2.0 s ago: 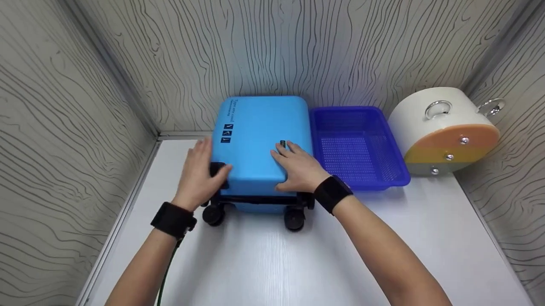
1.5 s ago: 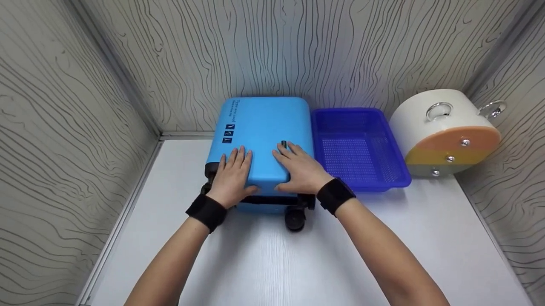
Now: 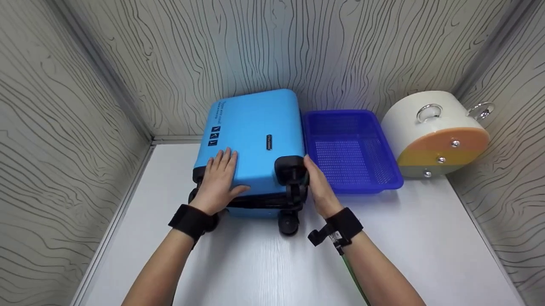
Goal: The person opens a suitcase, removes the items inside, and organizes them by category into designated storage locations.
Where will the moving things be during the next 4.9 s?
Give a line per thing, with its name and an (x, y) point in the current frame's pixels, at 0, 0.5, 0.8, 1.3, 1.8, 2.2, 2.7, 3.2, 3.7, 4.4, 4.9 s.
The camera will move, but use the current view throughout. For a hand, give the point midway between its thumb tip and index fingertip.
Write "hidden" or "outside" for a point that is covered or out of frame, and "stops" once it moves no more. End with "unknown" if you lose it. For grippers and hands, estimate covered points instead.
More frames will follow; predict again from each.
small blue wheeled suitcase: (251, 151) (245, 147) (233, 147) (209, 155) (208, 160) (208, 163) (208, 165) (201, 165) stops
left hand: (250, 176) (236, 181) (210, 174) (167, 171) (136, 188) (146, 199) (152, 206) (139, 208) (141, 208) (249, 189) (253, 190)
right hand: (311, 164) (310, 144) (301, 168) (311, 202) (307, 201) (307, 201) (305, 199) (294, 198) (296, 195) (336, 189) (336, 193)

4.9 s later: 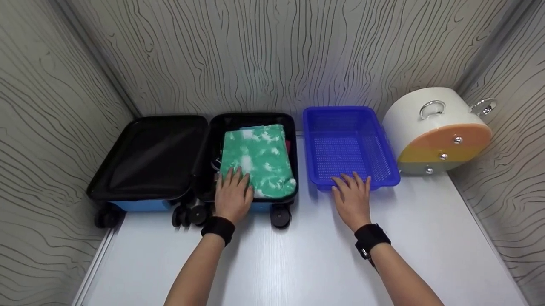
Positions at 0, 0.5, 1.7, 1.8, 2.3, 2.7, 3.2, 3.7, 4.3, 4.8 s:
green tie-dye garment: (257, 162) (257, 162) (257, 162) (257, 162) (258, 164) (256, 161) (256, 160) (255, 160) (260, 149) (286, 132)
left hand: (256, 187) (257, 188) (237, 186) (237, 187) (232, 183) (230, 174) (231, 175) (239, 178) (259, 164) (285, 151)
right hand: (339, 190) (329, 194) (313, 185) (309, 186) (298, 188) (293, 175) (291, 173) (288, 176) (279, 169) (301, 159)

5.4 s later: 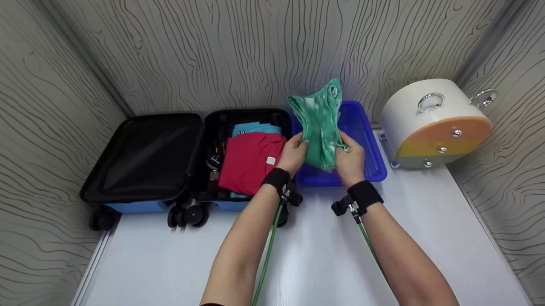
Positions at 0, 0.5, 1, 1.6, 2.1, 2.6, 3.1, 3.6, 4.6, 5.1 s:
green tie-dye garment: (318, 125) (330, 137) (333, 148) stops
red folded shirt: (251, 162) (251, 162) (251, 162) (251, 162) (251, 162) (255, 164) (253, 164) (253, 163) (258, 155) (276, 135)
left hand: (313, 142) (316, 148) (319, 172) (324, 185) (306, 165) (243, 165) (232, 177) (232, 179) (250, 161) (274, 145)
right hand: (342, 144) (357, 150) (370, 162) (352, 180) (345, 163) (302, 161) (278, 178) (280, 182) (280, 162) (291, 144)

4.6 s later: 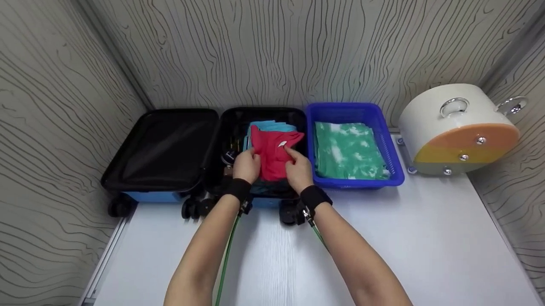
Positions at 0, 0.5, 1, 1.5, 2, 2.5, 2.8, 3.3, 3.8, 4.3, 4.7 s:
red folded shirt: (273, 152) (293, 133) (325, 130) (346, 136) (345, 147) (348, 149) stops
left hand: (264, 158) (289, 143) (321, 141) (343, 150) (340, 159) (344, 177) (342, 180) (340, 187) (342, 186) (267, 158) (252, 167)
right hand: (294, 161) (306, 144) (338, 142) (359, 149) (362, 157) (361, 175) (362, 177) (363, 179) (363, 181) (329, 154) (299, 161)

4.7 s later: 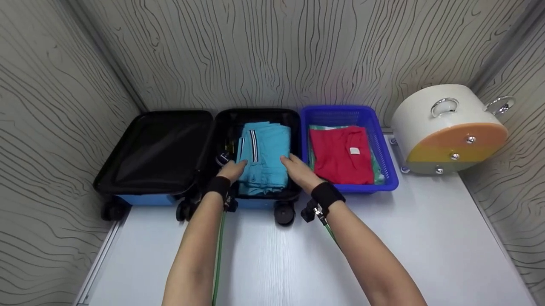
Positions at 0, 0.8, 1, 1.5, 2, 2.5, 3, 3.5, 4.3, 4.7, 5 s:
light blue folded polo shirt: (264, 157) (264, 157) (264, 156) (264, 156) (265, 156) (266, 156) (264, 157) (266, 155) (283, 130) (311, 128) (327, 133)
left hand: (246, 168) (248, 174) (249, 173) (255, 178) (250, 176) (243, 175) (251, 181) (254, 168) (273, 146) (300, 146) (315, 150)
right hand: (293, 162) (288, 174) (288, 176) (284, 182) (292, 178) (293, 175) (290, 174) (290, 168) (308, 151) (338, 151) (354, 155)

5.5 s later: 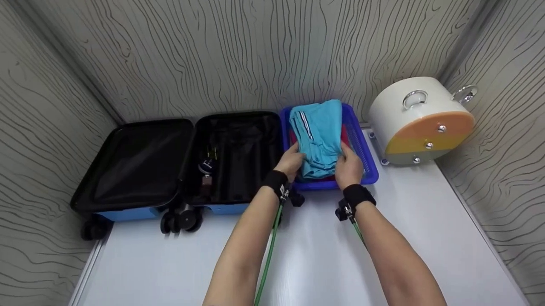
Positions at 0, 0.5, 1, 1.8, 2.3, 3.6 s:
left hand: (307, 155) (318, 162) (320, 182) (309, 182) (259, 192) unknown
right hand: (346, 155) (347, 159) (337, 171) (340, 165) (399, 118) unknown

